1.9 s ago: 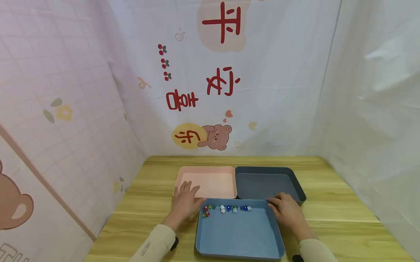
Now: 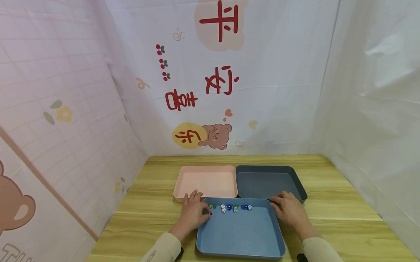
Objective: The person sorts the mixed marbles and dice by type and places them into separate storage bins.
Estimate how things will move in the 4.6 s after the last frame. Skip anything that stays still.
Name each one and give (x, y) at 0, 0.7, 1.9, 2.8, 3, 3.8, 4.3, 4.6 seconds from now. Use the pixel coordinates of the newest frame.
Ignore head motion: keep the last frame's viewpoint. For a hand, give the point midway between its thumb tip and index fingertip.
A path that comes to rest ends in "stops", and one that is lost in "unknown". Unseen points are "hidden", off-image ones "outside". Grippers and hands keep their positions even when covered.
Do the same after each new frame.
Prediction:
red die: (211, 213) (213, 213) (207, 197) (206, 180) (207, 180) (208, 182) (207, 181) hidden
left hand: (210, 217) (212, 216) (207, 200) (206, 184) (206, 182) (207, 185) (207, 183) (207, 181)

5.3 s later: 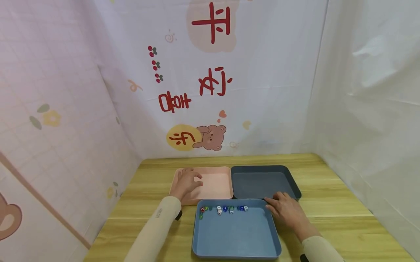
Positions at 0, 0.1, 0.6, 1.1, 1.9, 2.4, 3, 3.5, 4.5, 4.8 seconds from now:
left hand: (202, 182) (202, 183) (201, 196) (202, 207) (204, 211) (204, 211) stops

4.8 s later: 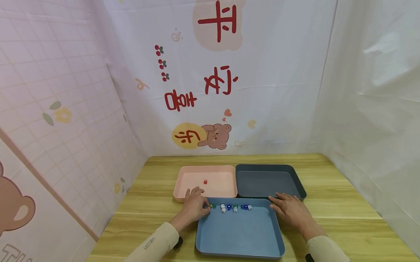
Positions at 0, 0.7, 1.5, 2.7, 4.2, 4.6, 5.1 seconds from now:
red die: (209, 208) (208, 202) (201, 183) stops
left hand: (210, 211) (208, 204) (203, 187) (202, 183) (203, 192) (205, 206) (206, 217)

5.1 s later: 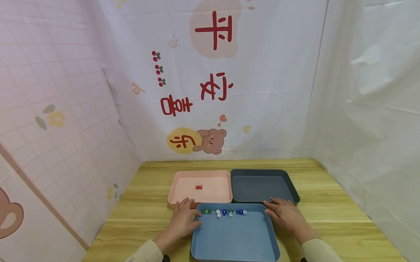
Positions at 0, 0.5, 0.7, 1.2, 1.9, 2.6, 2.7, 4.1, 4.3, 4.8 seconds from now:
light green marble: (200, 221) (199, 221) (201, 219) (206, 214) (215, 204) (233, 185) (234, 184) hidden (243, 181) (243, 181)
left hand: (201, 222) (200, 224) (200, 224) (202, 223) (214, 206) (231, 186) (232, 184) (249, 183) (248, 180) (241, 177)

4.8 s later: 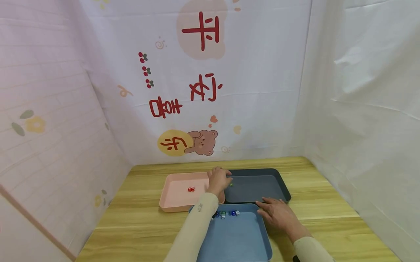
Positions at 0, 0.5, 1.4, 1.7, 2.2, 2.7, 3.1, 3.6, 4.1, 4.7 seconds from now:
left hand: (232, 177) (222, 176) (208, 187) (202, 192) (197, 197) (197, 207) (196, 214) (195, 216) stops

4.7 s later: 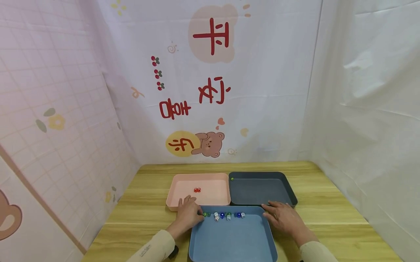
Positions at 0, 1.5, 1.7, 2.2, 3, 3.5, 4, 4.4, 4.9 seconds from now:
dark green marble: (202, 215) (225, 194) (230, 191) (241, 185) (249, 182) (238, 188) stops
left hand: (203, 219) (226, 196) (230, 194) (241, 188) (248, 185) (244, 181) (236, 180) (230, 179) (222, 183)

